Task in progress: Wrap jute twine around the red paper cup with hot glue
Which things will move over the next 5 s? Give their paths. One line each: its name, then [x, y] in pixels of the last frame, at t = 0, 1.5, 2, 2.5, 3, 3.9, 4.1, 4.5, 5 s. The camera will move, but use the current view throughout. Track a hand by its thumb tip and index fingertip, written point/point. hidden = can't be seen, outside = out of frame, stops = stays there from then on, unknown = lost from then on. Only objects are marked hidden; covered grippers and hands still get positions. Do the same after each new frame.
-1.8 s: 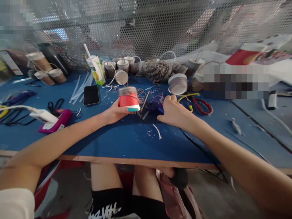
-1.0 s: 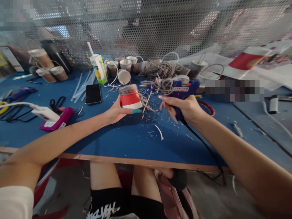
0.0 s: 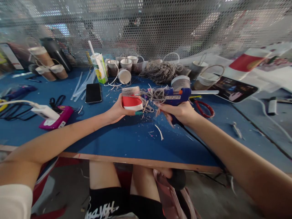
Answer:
blue hot glue gun: [174, 97] [175, 96] [177, 96] [178, 95] [178, 95] [165, 99] [162, 107] [159, 106] [159, 106]
left hand: [137, 114]/[132, 95] [134, 109]/[132, 96] [133, 106]/[132, 95] [133, 107]/[135, 95] [133, 107]/[136, 96] [129, 100]/[133, 95] [126, 98]/[132, 95] [125, 100]/[135, 97] [136, 110]/[132, 94]
right hand: [150, 106]/[160, 110] [152, 107]/[166, 111] [153, 106]/[167, 111] [157, 107]/[169, 112] [157, 106]/[171, 112] [152, 110]/[167, 100] [152, 117]/[162, 96] [156, 113]/[153, 115] [174, 84]/[169, 102]

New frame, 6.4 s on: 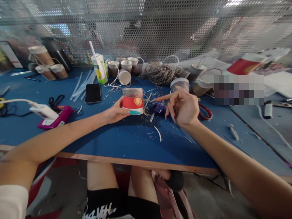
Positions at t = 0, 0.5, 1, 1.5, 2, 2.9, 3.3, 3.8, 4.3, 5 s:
blue hot glue gun: [159, 107] [159, 107] [159, 107] [159, 107] [159, 107] [160, 107] [180, 92] [177, 96] [177, 97] [179, 95]
left hand: [133, 114]/[137, 97] [133, 113]/[139, 100] [131, 111]/[137, 98] [134, 113]/[136, 98] [132, 113]/[137, 98] [136, 112]/[137, 101] [135, 108]/[135, 97] [136, 107]/[136, 98] [137, 108]/[136, 98] [134, 107]/[136, 98]
right hand: [176, 87]/[174, 106] [169, 95]/[163, 111] [176, 89]/[173, 107] [161, 101]/[156, 115] [171, 88]/[172, 106] [167, 112]/[167, 107] [170, 95]/[170, 101] [153, 102]/[165, 112] [153, 104]/[165, 111] [158, 104]/[169, 109]

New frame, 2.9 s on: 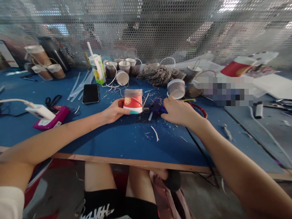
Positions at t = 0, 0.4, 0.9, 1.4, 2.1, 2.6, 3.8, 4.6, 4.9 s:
blue hot glue gun: [157, 108] [176, 93] [173, 97] [172, 98] [175, 95] [174, 95] [154, 106] stops
left hand: [133, 112]/[134, 101] [132, 108]/[133, 98] [134, 107]/[133, 98] [134, 108]/[134, 99] [132, 107]/[134, 98] [131, 106]/[134, 99] [133, 106]/[134, 98] [131, 112]/[134, 98] [130, 110]/[135, 99]
right hand: [164, 113]/[164, 108] [166, 95]/[167, 101] [150, 103]/[162, 112] [150, 105]/[161, 112] [155, 104]/[165, 109] [158, 106]/[166, 112] [153, 115]/[154, 108] [157, 108]/[161, 102] [164, 102]/[168, 99]

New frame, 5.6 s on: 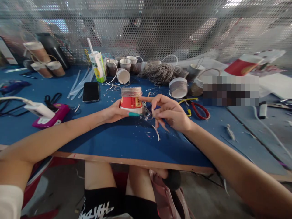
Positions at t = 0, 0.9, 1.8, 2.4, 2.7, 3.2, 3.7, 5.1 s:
blue hot glue gun: [154, 109] [154, 109] [154, 109] [159, 104] [185, 88] [174, 96] stops
jute twine strand: [146, 113] [147, 116] [145, 115] [142, 119] stops
left hand: [132, 114]/[139, 101] [131, 114]/[140, 102] [133, 111]/[136, 99] [130, 104]/[135, 98] [130, 102]/[135, 97] [131, 103]/[134, 97] [132, 104]/[135, 97] [129, 103]/[136, 98]
right hand: [154, 115]/[156, 109] [154, 114]/[156, 114] [158, 109]/[159, 111] [162, 109]/[163, 106] [166, 88]/[168, 99] [149, 103]/[160, 113] [148, 104]/[162, 114] [153, 105]/[163, 111]

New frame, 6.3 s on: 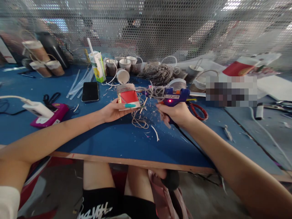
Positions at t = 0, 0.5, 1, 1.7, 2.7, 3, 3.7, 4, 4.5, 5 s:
blue hot glue gun: [173, 96] [175, 95] [158, 108] [152, 107] [152, 107] [152, 107] [152, 107] [152, 107] [157, 107] [169, 95]
left hand: [129, 106]/[133, 98] [128, 105]/[134, 97] [125, 99]/[132, 98] [122, 89]/[135, 101] [136, 115]/[136, 98] [135, 115]/[137, 99] [133, 114]/[137, 101] [133, 111]/[137, 99] [131, 107]/[134, 97] [132, 107]/[134, 100]
right hand: [152, 107]/[162, 111] [153, 107]/[164, 111] [148, 115]/[164, 104] [140, 126]/[140, 117] [146, 113]/[144, 110] [162, 95]/[160, 104] [154, 103]/[150, 110] [162, 91]/[161, 103] [153, 116]/[159, 106] [159, 98]/[162, 104]

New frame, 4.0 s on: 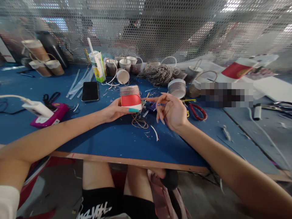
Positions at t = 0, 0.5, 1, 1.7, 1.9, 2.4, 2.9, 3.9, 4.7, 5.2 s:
blue hot glue gun: [152, 106] [156, 107] [169, 95] [171, 98] [169, 99] [168, 100] [169, 100] [171, 98] stops
right hand: [162, 92]/[161, 103] [153, 116]/[159, 106] [159, 98]/[162, 104] [151, 102]/[158, 111] [149, 103]/[156, 112] [145, 106]/[155, 114] [147, 105]/[158, 113] [149, 103]/[159, 113] stops

